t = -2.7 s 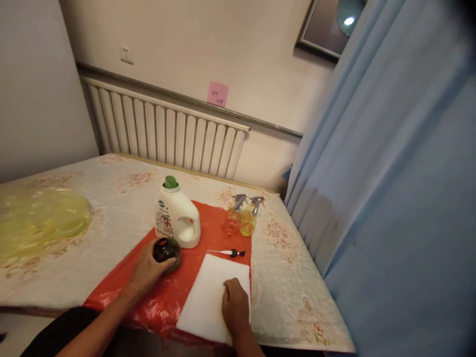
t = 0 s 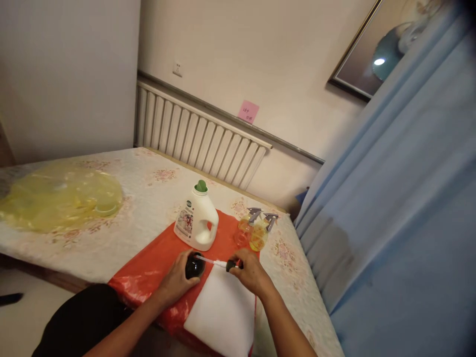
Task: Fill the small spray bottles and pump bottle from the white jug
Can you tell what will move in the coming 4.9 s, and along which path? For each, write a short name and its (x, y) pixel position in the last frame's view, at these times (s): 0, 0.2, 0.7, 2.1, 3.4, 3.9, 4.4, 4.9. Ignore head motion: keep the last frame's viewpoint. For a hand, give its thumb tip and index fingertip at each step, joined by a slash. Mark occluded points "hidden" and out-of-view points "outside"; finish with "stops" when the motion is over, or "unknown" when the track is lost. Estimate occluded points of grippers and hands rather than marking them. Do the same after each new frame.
black pump head with white tube: (230, 265) (225, 255) (198, 251) (200, 249) (204, 250) (205, 251) (203, 252) (200, 251)
right hand: (235, 268)/(230, 266) (230, 259)/(223, 259) (200, 258)/(192, 250) (199, 261)/(194, 250) (191, 258)/(201, 256) (195, 257)/(199, 250) stops

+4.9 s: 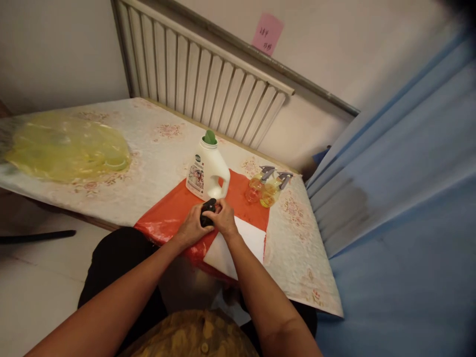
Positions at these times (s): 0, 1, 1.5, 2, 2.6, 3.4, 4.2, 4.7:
dark green bottle: (207, 215) (205, 215) (205, 214) (204, 209) (260, 203) (260, 208) stops
black pump head with white tube: (211, 204) (212, 202) (211, 200) (212, 192) (268, 190) (271, 196) stops
left hand: (213, 224)/(209, 204) (211, 221)/(207, 203) (212, 221)/(207, 202) (216, 214)/(209, 195) (267, 208)/(263, 192) (255, 207)/(254, 197) (224, 242)/(234, 238) (222, 246)/(235, 238)
right hand: (206, 211)/(211, 203) (204, 210)/(210, 203) (218, 213)/(222, 201) (258, 239)/(253, 234) (258, 241)/(252, 235) (258, 240)/(252, 235) (253, 222)/(247, 220) (219, 181)/(221, 177)

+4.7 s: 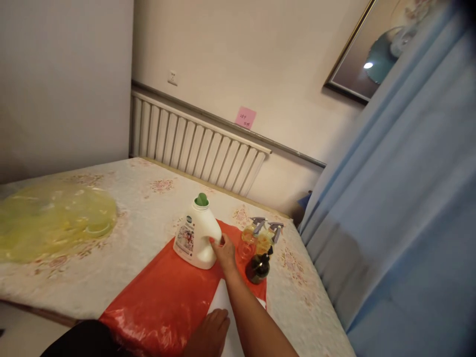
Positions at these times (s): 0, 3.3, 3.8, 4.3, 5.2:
white jug with green spout: (197, 236) (190, 263) stops
left hand: (216, 334)/(232, 319) (231, 329)/(238, 314) (233, 330)/(239, 315) (226, 334)/(237, 317) (226, 315)/(228, 284)
right hand: (213, 241)/(215, 236) (212, 269)/(211, 262) (214, 270)/(213, 263) (223, 284)/(226, 265) (246, 330)/(254, 295)

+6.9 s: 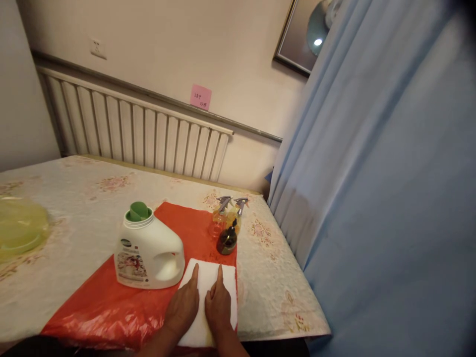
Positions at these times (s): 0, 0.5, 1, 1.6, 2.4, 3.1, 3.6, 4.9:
dark green bottle: (227, 242) (227, 242) (227, 241) (227, 239) (222, 247) (206, 284) (205, 283) (207, 297)
black pump head with white tube: (234, 225) (234, 225) (233, 225) (233, 224) (233, 227) (220, 249) (217, 247) (218, 253)
left hand: (193, 290)/(194, 266) (192, 290)/(196, 269) (192, 292)/(199, 277) (191, 294)/(198, 279) (195, 293)/(200, 279) (188, 277)/(205, 275) (184, 281)/(201, 274) (183, 281)/(196, 270)

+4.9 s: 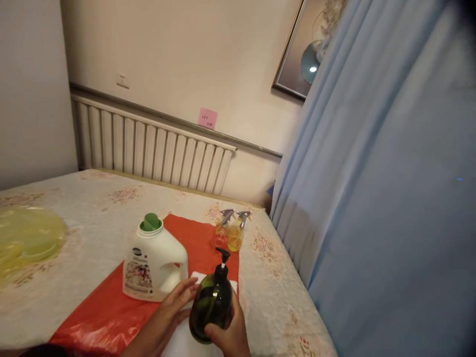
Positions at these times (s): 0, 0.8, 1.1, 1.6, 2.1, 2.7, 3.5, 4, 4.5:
dark green bottle: (211, 308) (198, 329) stops
black pump head with white tube: (222, 263) (202, 282) (203, 284) (206, 283) (204, 283) (200, 279) (191, 260) (188, 258) (161, 253)
left hand: (189, 290)/(201, 281) (206, 307)/(210, 283) (202, 296)/(212, 277) (202, 305)/(210, 280) (200, 306)/(210, 279) (202, 300)/(205, 281) (198, 269)/(201, 252) (192, 262)/(195, 247) (163, 254)/(165, 245)
right hand: (206, 330)/(217, 282) outside/(198, 299) outside/(198, 296) outside/(199, 296) outside/(199, 296) outside/(197, 301) outside/(203, 299) outside/(201, 299) outside/(201, 297)

